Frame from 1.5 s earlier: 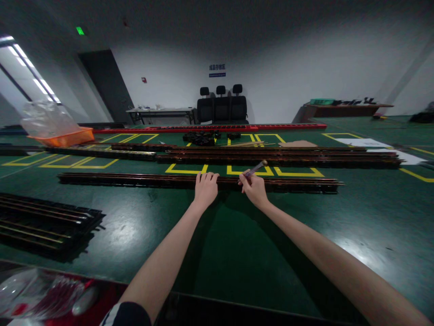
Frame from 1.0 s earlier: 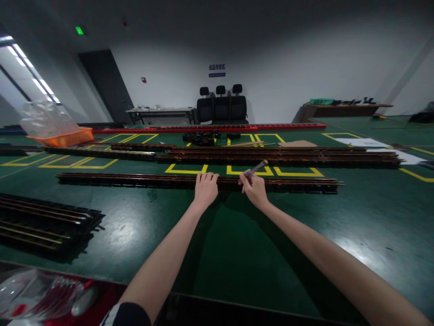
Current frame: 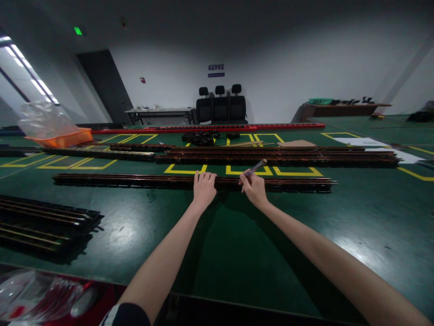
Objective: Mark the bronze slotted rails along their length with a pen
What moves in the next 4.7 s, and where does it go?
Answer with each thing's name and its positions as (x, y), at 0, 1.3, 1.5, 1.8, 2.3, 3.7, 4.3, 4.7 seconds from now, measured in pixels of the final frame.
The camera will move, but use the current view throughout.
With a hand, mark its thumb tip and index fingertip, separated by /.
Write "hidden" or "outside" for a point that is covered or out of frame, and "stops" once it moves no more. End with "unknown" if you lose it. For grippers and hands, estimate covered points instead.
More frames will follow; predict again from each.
long bronze slotted rail bundle: (190, 182) (190, 182) (190, 182) (190, 182) (189, 182) (183, 182) stops
left hand: (210, 182)/(216, 177) (224, 184)/(217, 177) (223, 184)/(217, 178) (222, 183)/(217, 178) (222, 182)/(218, 177) (216, 182)/(220, 176) stops

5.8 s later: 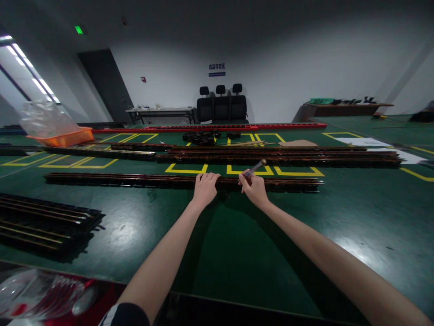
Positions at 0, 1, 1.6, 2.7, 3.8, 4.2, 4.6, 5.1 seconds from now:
long bronze slotted rail bundle: (180, 182) (179, 182) (179, 181) (180, 181) (174, 181) (171, 181) stops
left hand: (213, 182)/(222, 176) (212, 182)/(220, 176) (213, 182)/(220, 176) (225, 183)/(220, 177) (218, 182)/(223, 175) (217, 182)/(222, 176) stops

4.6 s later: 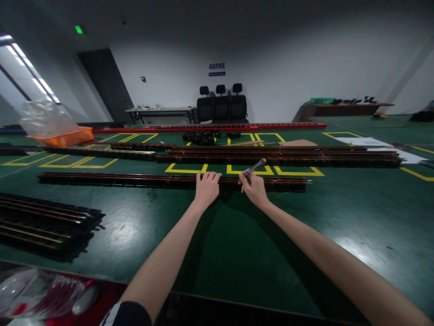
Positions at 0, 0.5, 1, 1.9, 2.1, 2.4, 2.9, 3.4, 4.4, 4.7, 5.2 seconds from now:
long bronze slotted rail bundle: (170, 181) (168, 181) (168, 181) (167, 181) (166, 181) (166, 181) (166, 182) (166, 181) (162, 181) (160, 181) (157, 181)

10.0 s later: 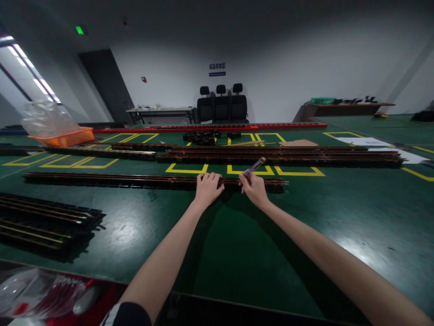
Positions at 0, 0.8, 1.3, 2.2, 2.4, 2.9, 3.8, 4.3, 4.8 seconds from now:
long bronze slotted rail bundle: (153, 181) (150, 181) (147, 181) (144, 181) stops
left hand: (223, 184)/(222, 179) (220, 183)/(224, 178) (216, 183)/(224, 177) (214, 183)/(223, 177) (214, 183)/(222, 177) (216, 183)/(223, 177) (212, 183)/(221, 177) (217, 183)/(222, 177) (226, 185)/(221, 177)

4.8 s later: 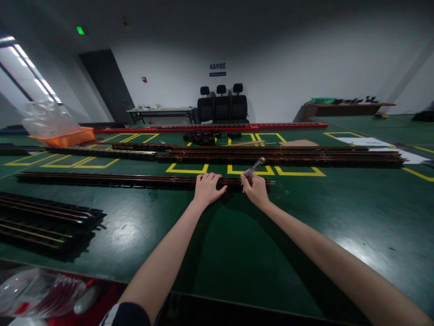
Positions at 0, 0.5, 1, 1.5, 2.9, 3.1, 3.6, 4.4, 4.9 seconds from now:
long bronze slotted rail bundle: (142, 181) (142, 181) (139, 181) (136, 181) (132, 181) stops
left hand: (226, 185)/(222, 177) (225, 184)/(222, 178) (222, 183)/(224, 177) (218, 183)/(224, 177) (215, 183)/(223, 177) (214, 183)/(223, 176) (214, 183)/(223, 177) (225, 185)/(224, 178) (227, 184)/(222, 179)

